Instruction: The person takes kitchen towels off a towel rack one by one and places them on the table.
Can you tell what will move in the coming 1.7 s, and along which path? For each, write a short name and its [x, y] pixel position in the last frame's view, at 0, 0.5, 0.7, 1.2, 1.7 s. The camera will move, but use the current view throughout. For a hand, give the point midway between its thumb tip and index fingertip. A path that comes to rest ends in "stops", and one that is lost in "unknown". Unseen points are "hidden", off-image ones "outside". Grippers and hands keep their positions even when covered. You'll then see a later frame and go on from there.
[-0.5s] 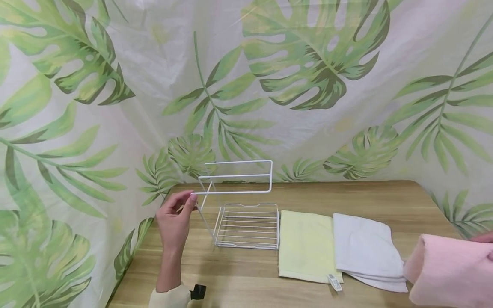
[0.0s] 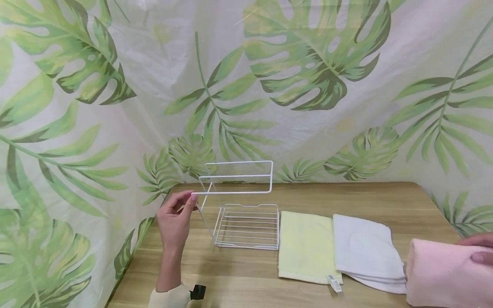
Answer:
pink towel: hidden [439, 265] [435, 263] [431, 261] [426, 262]

